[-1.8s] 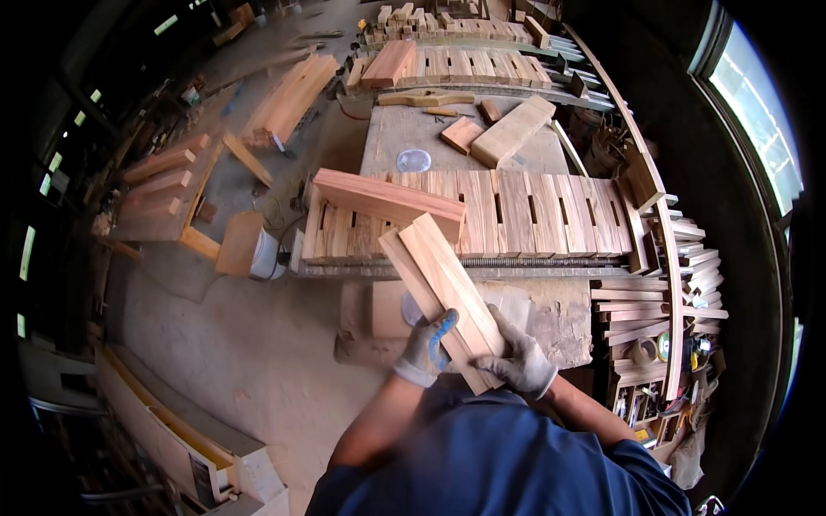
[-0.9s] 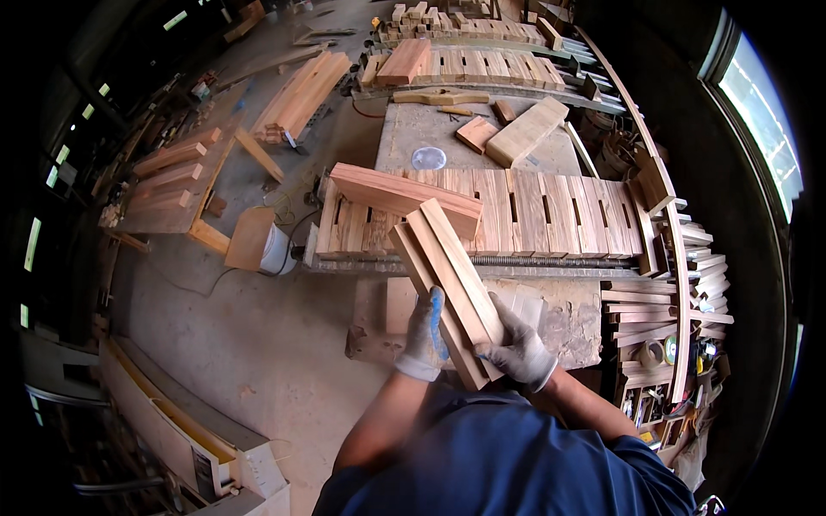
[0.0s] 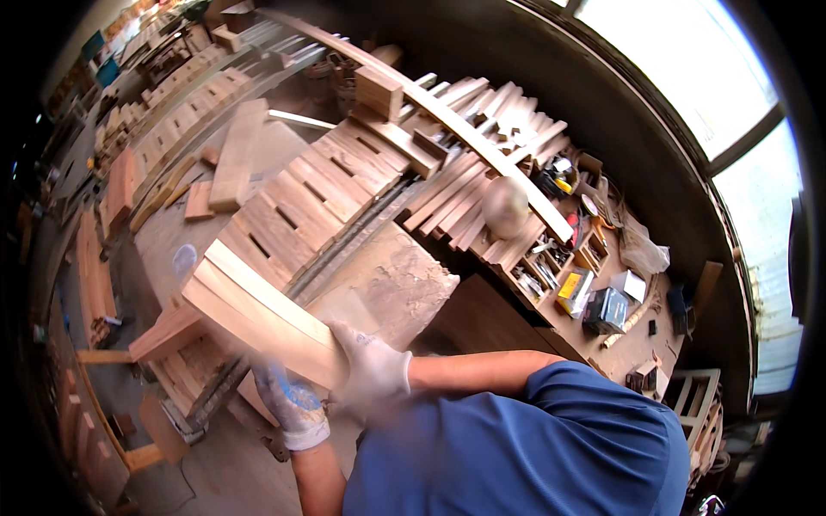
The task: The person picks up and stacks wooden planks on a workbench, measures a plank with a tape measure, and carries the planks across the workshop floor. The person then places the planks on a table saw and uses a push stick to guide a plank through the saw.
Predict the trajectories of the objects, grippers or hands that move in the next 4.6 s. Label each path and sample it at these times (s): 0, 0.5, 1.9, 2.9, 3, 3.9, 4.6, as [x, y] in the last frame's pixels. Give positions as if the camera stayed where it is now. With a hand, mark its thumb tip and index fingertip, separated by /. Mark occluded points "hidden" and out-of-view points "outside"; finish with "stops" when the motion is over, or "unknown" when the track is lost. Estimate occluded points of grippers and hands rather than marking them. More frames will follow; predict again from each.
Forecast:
bundle of pale wood strips: [265, 317] [307, 279] [331, 314] [291, 311] [278, 331] [245, 405] [275, 470]
narrow pale wood strip: hidden hidden [516, 115] [312, 251] [284, 277] [231, 370] hidden
left hand: [262, 357]/[258, 335] [311, 288]/[312, 281] [368, 352]/[320, 326] [304, 317]/[318, 294] [278, 345]/[292, 309] [226, 427]/[235, 384] [277, 470]/[265, 454]
right hand: [335, 396]/[328, 327] [380, 327]/[376, 286] [494, 136]/[499, 134] [348, 303]/[355, 287] [326, 322]/[332, 297] [275, 402]/[277, 381] [334, 479]/[287, 444]

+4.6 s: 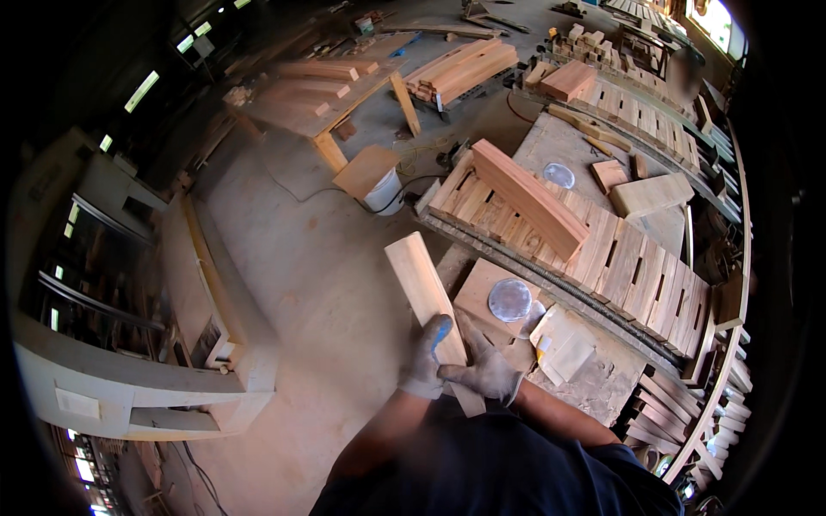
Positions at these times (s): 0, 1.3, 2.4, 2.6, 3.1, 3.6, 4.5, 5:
bundle of pale wood strips: [431, 313] [290, 317] [295, 264] [290, 233] [304, 253] [308, 249] [314, 241] [317, 259]
thick reddish wood plank: [529, 197] [529, 197] [529, 197] [529, 197] [529, 197] [529, 197] [557, 232] [528, 202]
left hand: [441, 319]/[443, 302] [304, 329]/[288, 312] [303, 266]/[294, 265] [298, 235]/[291, 232] [310, 255]/[297, 257] [325, 245]/[316, 238] [316, 249]/[305, 242] [323, 265]/[310, 265]
right hand: [440, 375]/[454, 322] [354, 282]/[370, 272] [349, 214]/[369, 214] [331, 215]/[345, 219] [343, 199]/[359, 202] [360, 192]/[378, 196] [573, 254]/[583, 242] [520, 208]/[538, 201]

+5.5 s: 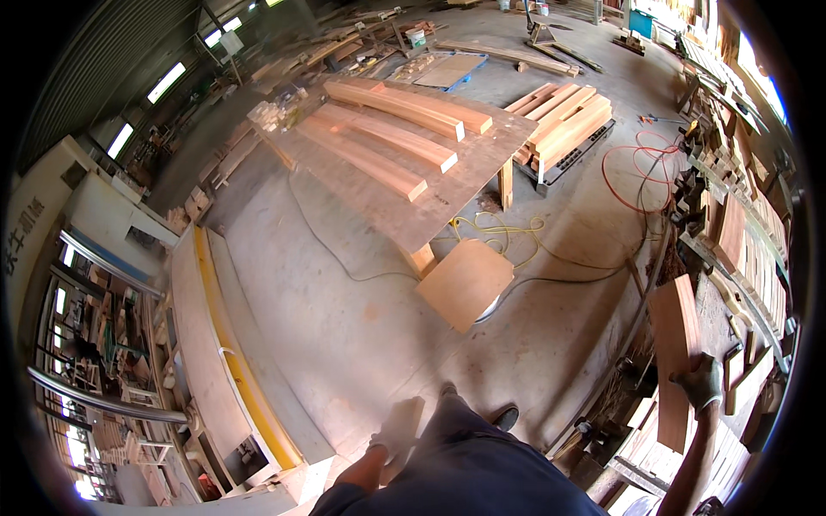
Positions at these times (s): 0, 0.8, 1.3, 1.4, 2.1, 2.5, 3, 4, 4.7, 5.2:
bundle of pale wood strips: [401, 428] [392, 387] [448, 325] [460, 311] [530, 216] [562, 146] [547, 113] [500, 76] [443, 65] [423, 70]
thick reddish wood plank: [676, 361] [543, 329] [570, 268] [583, 257] [616, 207] [622, 154] [600, 117] [543, 78] [511, 47] [490, 75]
left hand: [417, 442]/[386, 430] [415, 396]/[390, 384] [450, 369]/[422, 349] [463, 357]/[435, 335] [531, 250]/[504, 208] [566, 180]/[539, 152] [560, 138]/[524, 126] [519, 94]/[489, 93] [464, 76]/[443, 88] [444, 86]/[421, 85]
right hand: [676, 379]/[692, 373] [555, 353]/[575, 338] [572, 295]/[590, 293] [583, 284]/[597, 283] [619, 233]/[627, 237] [627, 179]/[639, 181] [609, 133]/[617, 133] [555, 85]/[561, 87] [518, 53]/[522, 49] [499, 79]/[505, 80]

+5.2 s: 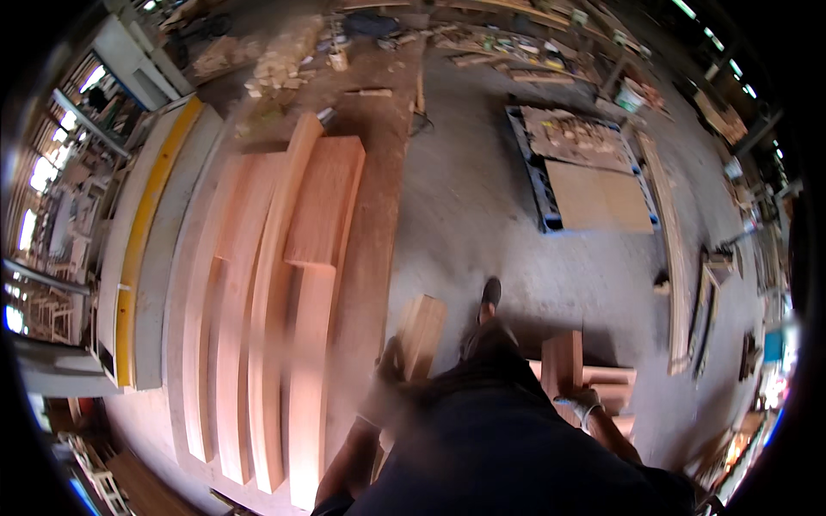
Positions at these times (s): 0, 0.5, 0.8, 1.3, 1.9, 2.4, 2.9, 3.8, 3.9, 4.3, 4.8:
bundle of pale wood strips: [416, 348] [450, 201] [370, 160] [327, 165] [319, 139] stops
long tan wood strip: hidden hidden hidden [347, 174] [356, 183] [288, 180] [291, 179] [290, 175] [290, 174] [323, 135] [368, 137]
thick reddish wood plank: [563, 377] [570, 235] [533, 180] [428, 123] [383, 119] [381, 118] [379, 119] [372, 115] stops
left hand: [420, 385]/[397, 341] [466, 266]/[412, 236] [408, 211]/[350, 175] [357, 198]/[332, 176] [358, 192]/[350, 178] [299, 177]/[279, 172] [302, 179]/[283, 174] [301, 182]/[281, 178] [300, 181]/[280, 178] [332, 140]/[319, 127] [380, 142]/[362, 132]
right hand: [554, 400]/[570, 391] [569, 251]/[578, 240] [537, 199]/[544, 187] [444, 130]/[446, 121] [395, 126]/[395, 115] [395, 124]/[396, 113] [397, 124]/[398, 113] [412, 124]/[412, 111] stops

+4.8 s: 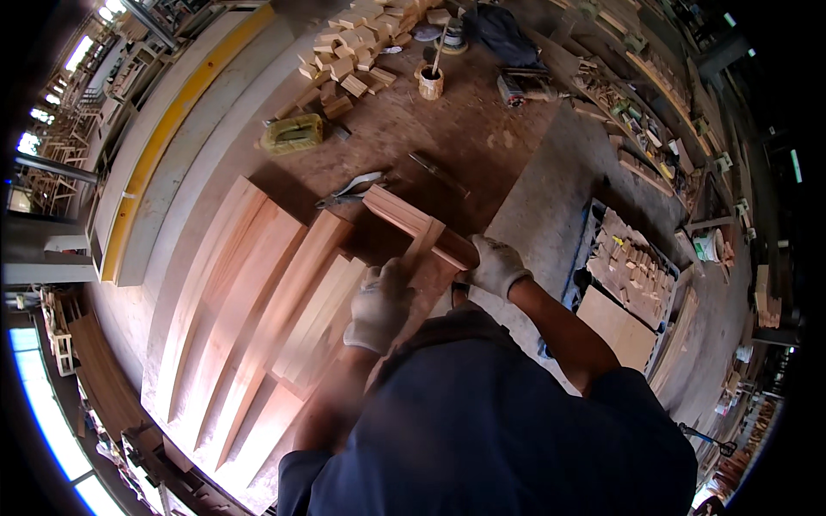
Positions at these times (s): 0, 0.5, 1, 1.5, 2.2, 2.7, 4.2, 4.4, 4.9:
long tan wood strip: [400, 273] [385, 286] [411, 278] [408, 270] [429, 271] [416, 281] [405, 274] [406, 269] [408, 268]
thick reddish wood plank: [421, 228] [435, 235] [427, 224] [420, 219] [442, 241] [424, 223] stops
left hand: [410, 291]/[397, 260] [399, 308]/[384, 280] [416, 297]/[407, 266] [410, 291]/[405, 258] [444, 281]/[457, 259] [418, 303]/[411, 269] [409, 295]/[406, 260] stops
right hand: [462, 274]/[475, 247] [473, 282]/[485, 264] [460, 276]/[470, 247] [447, 259]/[451, 226] [499, 275]/[512, 249] [452, 273]/[461, 234] [444, 264]/[453, 237] [440, 265]/[450, 234] [442, 262]/[453, 242]

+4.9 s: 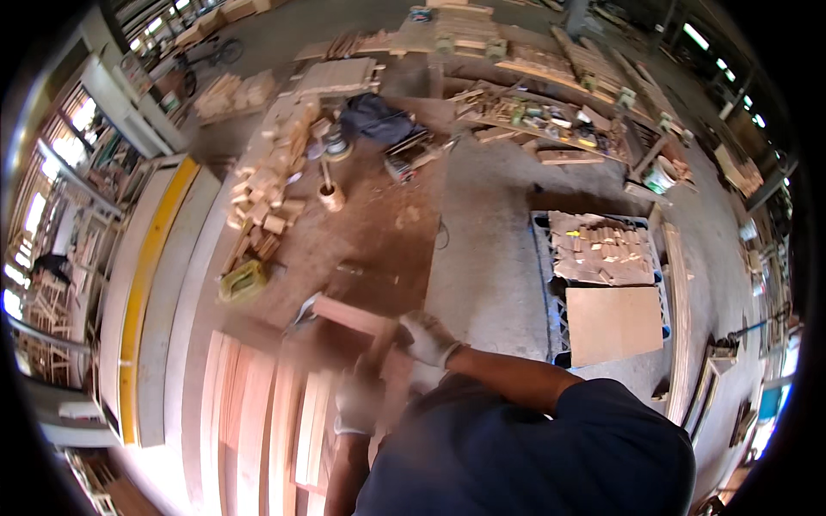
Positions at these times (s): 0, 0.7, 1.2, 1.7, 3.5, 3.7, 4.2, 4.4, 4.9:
long tan wood strip: [370, 362] [359, 416] [333, 419] hidden hidden hidden hidden hidden hidden
thick reddish wood plank: [360, 320] [359, 324] [368, 336] [345, 322] [315, 481] [315, 481] [315, 481] hidden hidden
left hand: [380, 383]/[363, 356] [367, 422]/[350, 402] [336, 429]/[302, 416] [438, 443]/[409, 442] [530, 445]/[531, 439] [534, 428]/[536, 420] [560, 420]/[559, 416] [578, 390]/[577, 386] [594, 384]/[591, 382]
right hand: [397, 346]/[398, 325] [408, 339]/[405, 316] [408, 336]/[409, 312] [362, 324]/[362, 302] [418, 499]/[407, 500] [428, 507]/[417, 507] [505, 480]/[494, 482] [530, 480]/[518, 483] [527, 482]/[519, 481]

